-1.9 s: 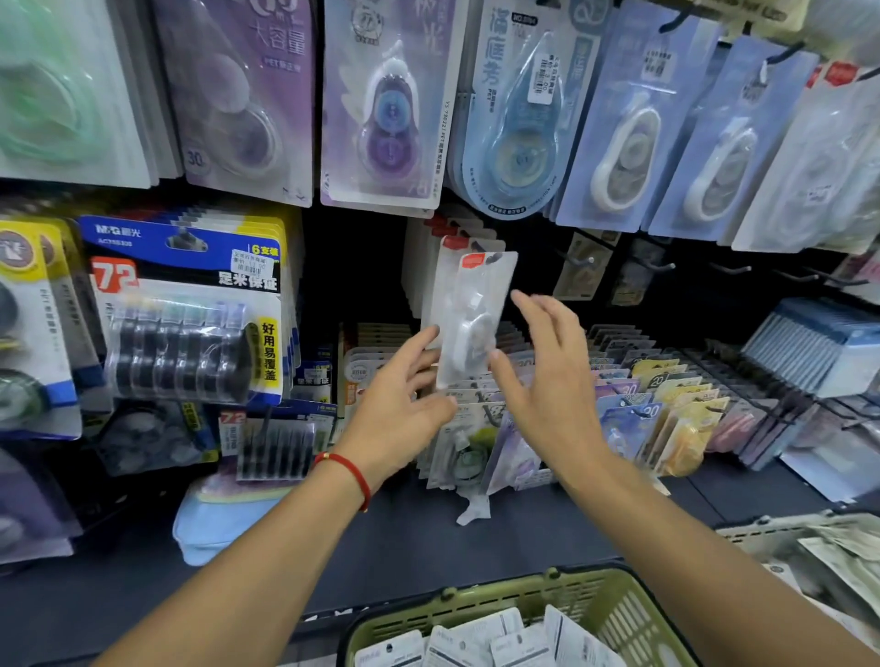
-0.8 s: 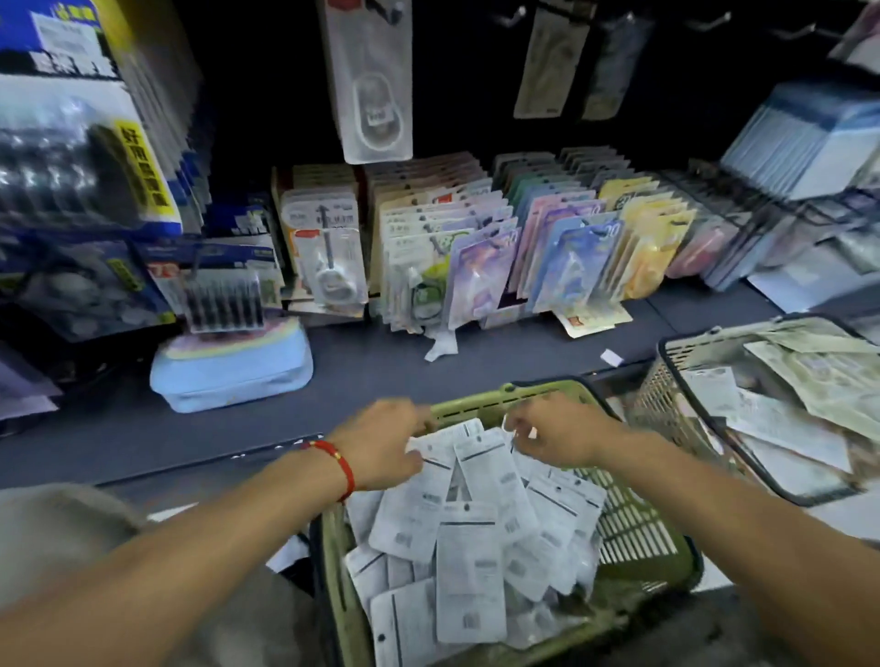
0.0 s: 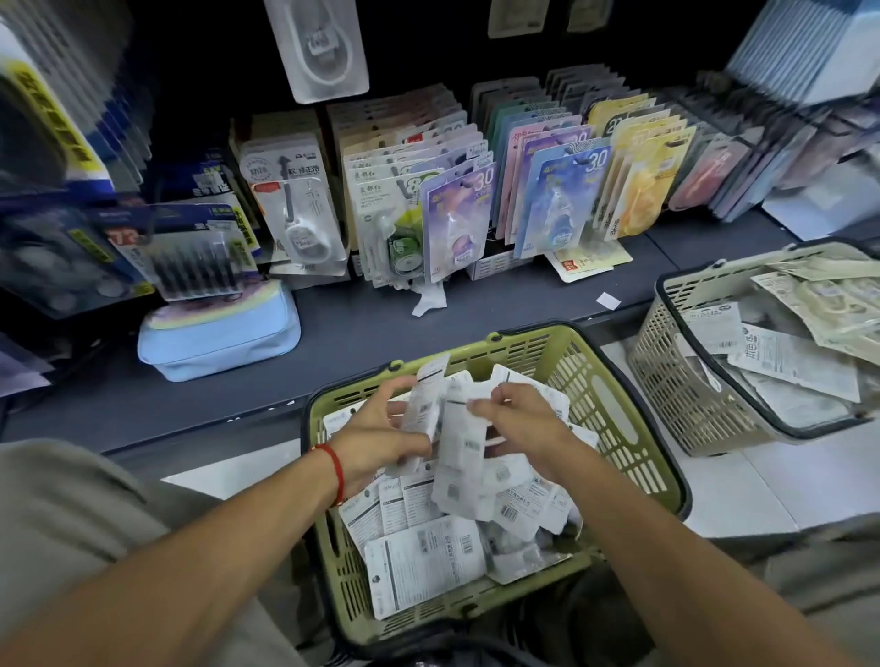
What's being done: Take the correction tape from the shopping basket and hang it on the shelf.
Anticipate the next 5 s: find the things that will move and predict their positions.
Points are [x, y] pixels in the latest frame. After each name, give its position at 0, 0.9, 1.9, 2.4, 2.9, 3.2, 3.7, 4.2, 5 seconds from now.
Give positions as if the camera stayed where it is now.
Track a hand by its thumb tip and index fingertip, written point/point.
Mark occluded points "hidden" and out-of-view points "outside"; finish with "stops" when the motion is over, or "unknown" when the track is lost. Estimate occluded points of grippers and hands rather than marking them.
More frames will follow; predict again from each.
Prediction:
white correction tape pack: [463, 440] [508, 398] [344, 24] [320, 1] hidden hidden hidden hidden hidden
white correction tape pack: [424, 406] [404, 394] [193, 150] [176, 131] [313, 58] [345, 24] outside hidden hidden
white correction tape pack: hidden hidden hidden hidden [208, 147] [202, 145] [228, 126] [325, 44] [342, 41]
left hand: [430, 456]/[426, 387] [417, 411]/[394, 370] [221, 165]/[158, 117] [213, 148]/[143, 99] [243, 159]/[182, 114] [230, 180]/[172, 118] [239, 177]/[179, 104] [299, 173]/[241, 69] [310, 175]/[268, 73]
right hand: [466, 403]/[492, 410] [522, 398]/[512, 399] outside [348, 12]/[391, 6] [322, 88]/[346, 76] [356, 40]/[371, 29] [342, 44]/[350, 41] [345, 64]/[342, 39] [348, 36]/[341, 19]

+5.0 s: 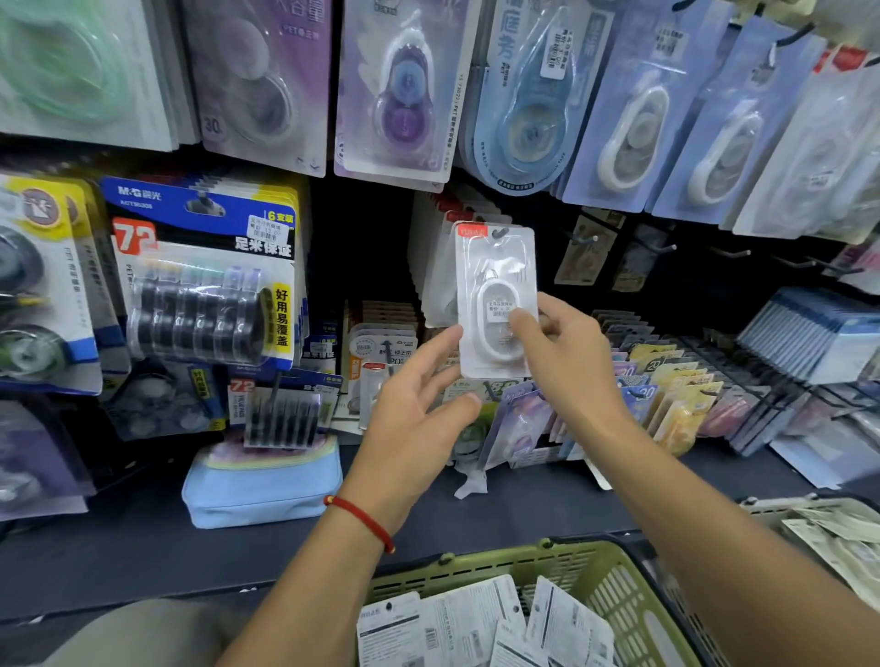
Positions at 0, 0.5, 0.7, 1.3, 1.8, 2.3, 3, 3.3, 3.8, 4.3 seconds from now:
white correction tape pack: [496, 300] [465, 270] [469, 283] stops
white correction tape pack: hidden hidden hidden hidden outside outside [531, 636] [508, 600] [498, 598] [510, 530]
white correction tape pack: hidden hidden hidden hidden hidden outside [560, 632] [545, 616] [527, 621] [541, 542]
white correction tape pack: hidden hidden hidden hidden hidden hidden hidden hidden outside [568, 545]
left hand: [470, 397]/[461, 325] [426, 411]/[437, 364] [426, 439]/[439, 407] outside/[456, 653] outside/[495, 656] outside outside/[545, 608] [521, 657]/[515, 599] [520, 644]/[512, 597] [555, 584]/[526, 523]
right hand: [516, 308]/[506, 293] [471, 331]/[457, 282] [489, 361]/[481, 319] outside outside/[548, 656] outside [575, 599]/[560, 597] outside [593, 649]/[606, 655] [566, 541]/[571, 509]

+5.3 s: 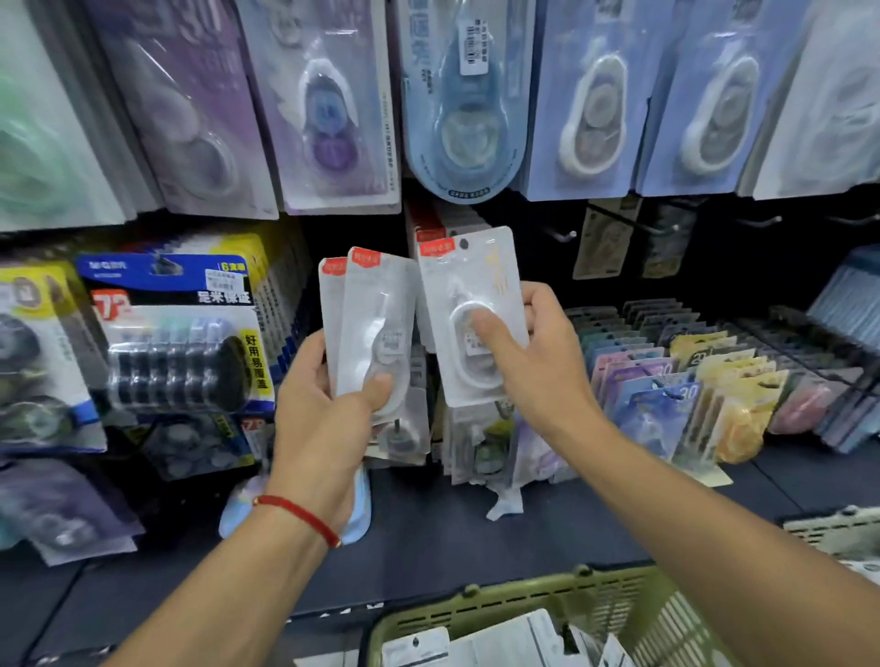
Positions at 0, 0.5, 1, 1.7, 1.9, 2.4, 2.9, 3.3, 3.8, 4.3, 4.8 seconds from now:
green shopping basket: [536, 640] [536, 640] [536, 640] [536, 640] [536, 640] [536, 640] [536, 640] [536, 640] outside outside outside
white correction tape pack: [334, 330] [346, 341] [379, 353] [372, 342] [396, 338] [478, 320] [467, 314] [460, 328] stops
white correction tape pack: [377, 333] [409, 340] [478, 317] [455, 301] [471, 286] hidden hidden hidden hidden hidden hidden
white correction tape pack: [474, 316] [471, 276] hidden hidden hidden hidden hidden hidden hidden hidden hidden
left hand: [389, 376]/[372, 326] [413, 379]/[380, 337] [391, 365]/[387, 344] [384, 357]/[379, 343] [404, 354]/[395, 342] [452, 381]/[430, 319] [441, 389]/[429, 326] [447, 440]/[452, 383] outside/[370, 637] outside/[457, 655] outside/[537, 590]
right hand: [475, 307]/[495, 298] [442, 335]/[443, 331] [482, 304]/[496, 289] [463, 370]/[451, 314] [452, 353]/[453, 316] [501, 310]/[498, 304] [481, 334]/[506, 276] [524, 435]/[518, 388] [679, 615]/[659, 550] [747, 606]/[742, 528] outside

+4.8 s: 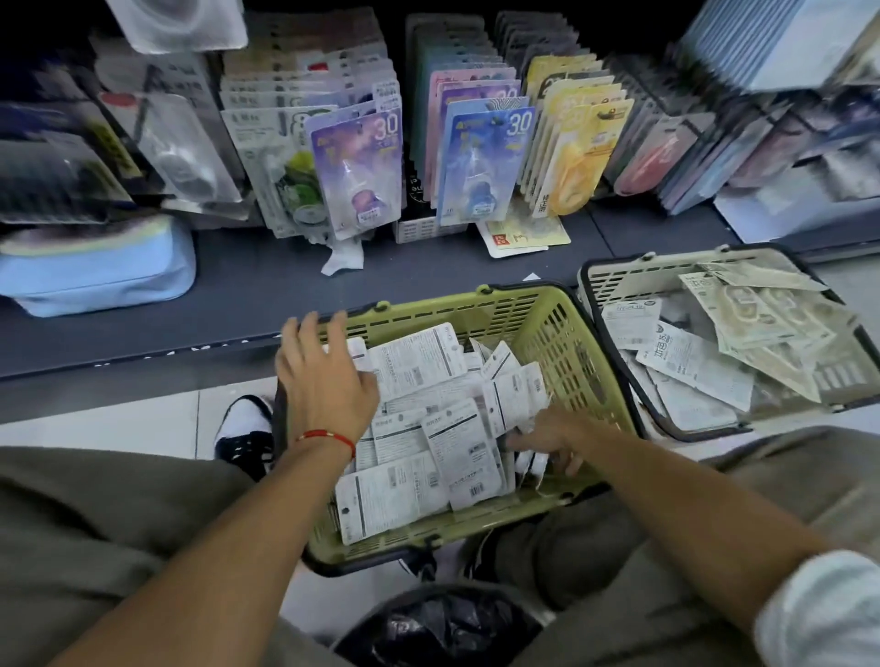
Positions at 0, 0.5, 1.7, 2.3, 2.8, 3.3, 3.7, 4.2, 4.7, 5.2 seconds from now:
green shopping basket: [461, 426] [407, 287] stops
white correction tape pack: hidden [573, 425] [390, 342] [387, 316] [402, 277] outside outside outside outside outside
white correction tape pack: [518, 399] [532, 378] [404, 357] [373, 353] [379, 309] outside outside outside outside outside
white correction tape pack: hidden hidden [521, 357] [431, 359] [432, 335] [343, 38] outside outside outside outside
white correction tape pack: hidden hidden hidden [502, 372] [530, 327] [470, 29] outside outside outside hidden
left hand: [361, 376]/[336, 320] [522, 380]/[473, 367] [422, 364]/[404, 336] [429, 366]/[415, 340] [425, 331]/[409, 303] outside outside outside outside outside
right hand: [508, 442]/[536, 436] [561, 417]/[543, 392] [515, 337]/[520, 336] [507, 394]/[510, 374] [557, 321]/[548, 330] [484, 33]/[464, 12] outside outside outside outside

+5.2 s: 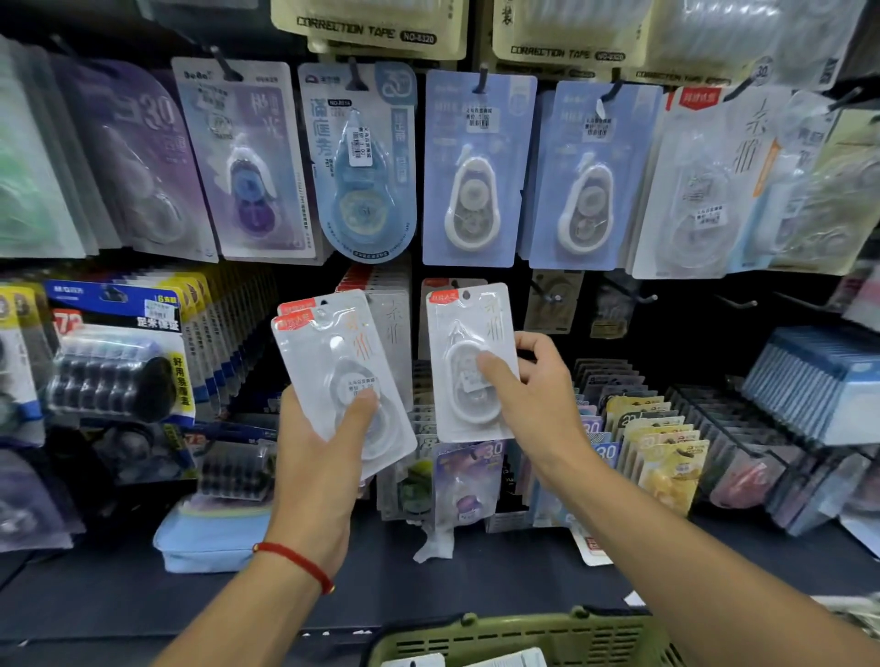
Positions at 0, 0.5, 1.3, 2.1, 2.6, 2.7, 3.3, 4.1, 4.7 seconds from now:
white correction tape pack: [337, 358] [335, 360] [363, 372] [465, 365] [458, 350] [458, 344] [450, 323] [455, 348] [455, 348]
white correction tape pack: [346, 388] [367, 384] [471, 367] hidden hidden hidden hidden hidden hidden
white correction tape pack: [473, 363] [453, 327] hidden hidden hidden hidden hidden hidden hidden
left hand: [366, 390]/[336, 361] [389, 397]/[351, 365] [380, 405]/[361, 372] [434, 435]/[414, 370] [400, 434]/[399, 368] [392, 435]/[393, 364] [382, 462]/[392, 384] outside outside
right hand: [480, 352]/[495, 341] [460, 371]/[471, 362] [488, 354]/[492, 365] [483, 363]/[491, 357] [469, 395]/[489, 343] [448, 416]/[444, 363] [456, 394]/[443, 349] outside outside

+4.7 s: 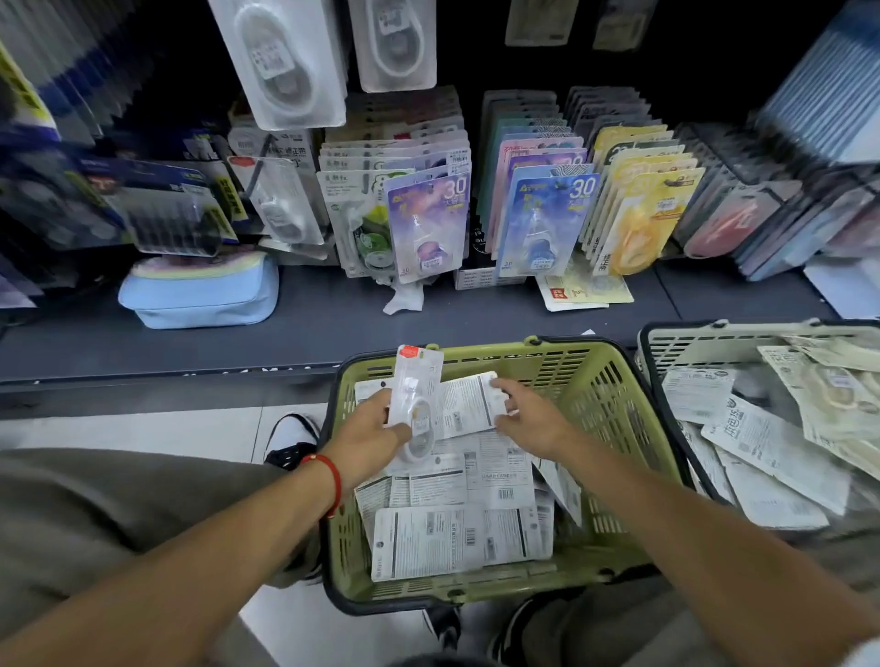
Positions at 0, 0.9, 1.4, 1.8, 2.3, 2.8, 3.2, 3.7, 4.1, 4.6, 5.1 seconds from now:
white correction tape pack: [414, 406] [423, 382] [390, 392] [384, 353] [373, 221] outside outside outside outside [255, 13] [237, 51]
white correction tape pack: [465, 406] [454, 407] [420, 406] [413, 357] [410, 238] [236, 27] [205, 4] [213, 0] [292, 37] [376, 41] [404, 25]
white correction tape pack: hidden hidden [506, 435] [445, 355] [439, 159] hidden hidden outside outside stops
left hand: [403, 431]/[417, 402] [446, 418]/[447, 394] [426, 424]/[412, 389] [444, 382]/[416, 341] [438, 268]/[413, 208] [247, 37]/outside [218, 7]/outside [229, 10]/outside [312, 61]/outside [326, 23]/outside [228, 20]/[218, 10]
right hand: [501, 420]/[491, 386] [460, 347]/[468, 361] [514, 428]/[527, 431] [455, 345]/[470, 333] [462, 242]/[481, 237] [425, 7]/outside [418, 3]/outside [407, 5]/outside outside/[420, 0] [391, 38]/[389, 45] outside/[422, 11]

